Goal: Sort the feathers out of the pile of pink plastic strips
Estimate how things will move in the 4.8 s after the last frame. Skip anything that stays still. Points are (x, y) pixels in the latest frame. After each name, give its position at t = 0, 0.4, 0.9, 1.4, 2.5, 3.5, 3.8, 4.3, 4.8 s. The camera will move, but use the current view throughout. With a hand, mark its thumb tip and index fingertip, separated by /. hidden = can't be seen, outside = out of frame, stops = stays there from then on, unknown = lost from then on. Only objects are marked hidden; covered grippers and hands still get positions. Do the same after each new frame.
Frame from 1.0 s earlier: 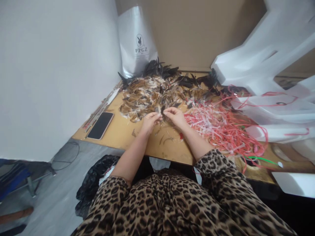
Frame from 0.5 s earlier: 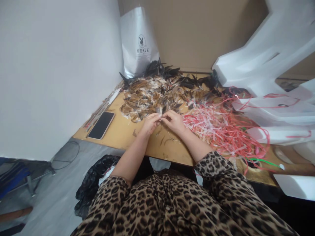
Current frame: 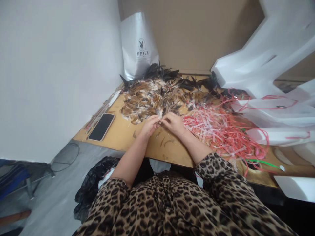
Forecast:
small bunch of brown and white feathers: (160, 116) (153, 110) (151, 112) (152, 113) (162, 113) (156, 113) (154, 113) (161, 114) (161, 114)
left hand: (161, 118)/(160, 119) (155, 113)/(154, 114) (153, 115)/(152, 115) (154, 116)/(154, 116) (161, 117)/(161, 117) (157, 117)/(156, 116) (156, 116)/(154, 116) (161, 119)/(160, 119) (162, 120)/(161, 121)
right hand: (162, 121)/(163, 121) (168, 115)/(167, 115) (164, 113)/(163, 113) (163, 112)/(163, 113) (165, 115)/(167, 114) (164, 114)/(165, 115) (161, 118)/(161, 115) (162, 116)/(164, 118) (162, 116)/(165, 119)

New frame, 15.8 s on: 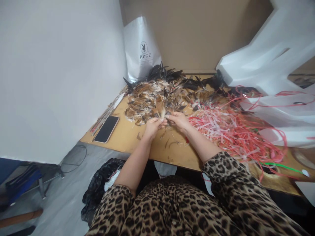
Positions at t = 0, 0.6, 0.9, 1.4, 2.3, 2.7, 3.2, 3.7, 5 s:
right hand: (166, 116)/(170, 119) (168, 113)/(168, 114) (167, 114)/(167, 115) (167, 114)/(166, 112) (164, 118)/(166, 118) (165, 119)/(169, 122) (165, 119)/(168, 121) (163, 121)/(163, 117) (164, 119)/(169, 122)

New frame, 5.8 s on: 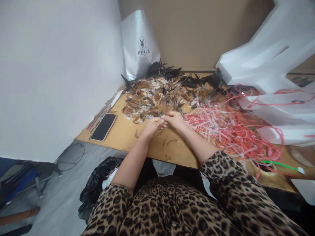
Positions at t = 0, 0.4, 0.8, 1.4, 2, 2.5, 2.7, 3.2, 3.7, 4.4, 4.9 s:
small bunch of brown and white feathers: (162, 111) (163, 111) (155, 112) (147, 111) (151, 113) (155, 112) (154, 114) (154, 110) (155, 112) (155, 112) (148, 112)
left hand: (165, 120)/(165, 122) (164, 119)/(164, 121) (157, 116)/(157, 115) (151, 115)/(151, 113) (153, 115)/(154, 114) (154, 117)/(155, 115) (156, 118)/(157, 116) (155, 115)/(156, 115) (155, 116)/(156, 115) (158, 117)/(158, 117) (151, 114)/(152, 114)
right hand: (162, 116)/(167, 120) (164, 114)/(166, 117) (173, 109)/(172, 110) (175, 110)/(174, 109) (162, 114)/(161, 111) (162, 111)/(160, 110) (160, 114)/(159, 114) (158, 109)/(161, 113) (158, 112)/(162, 113) (156, 114)/(160, 115) (160, 114)/(161, 115)

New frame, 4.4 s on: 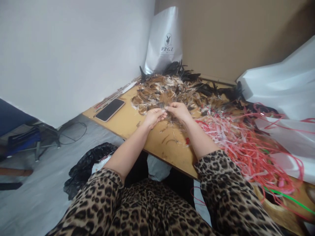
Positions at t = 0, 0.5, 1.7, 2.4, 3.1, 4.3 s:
small bunch of brown and white feathers: (163, 106) (157, 104) (162, 104) (163, 104) (156, 104) (161, 105)
left hand: (166, 111)/(165, 112) (159, 107)/(160, 107) (163, 110)/(164, 109) (164, 110)/(165, 111) (159, 106)/(159, 107) (163, 110)/(165, 110)

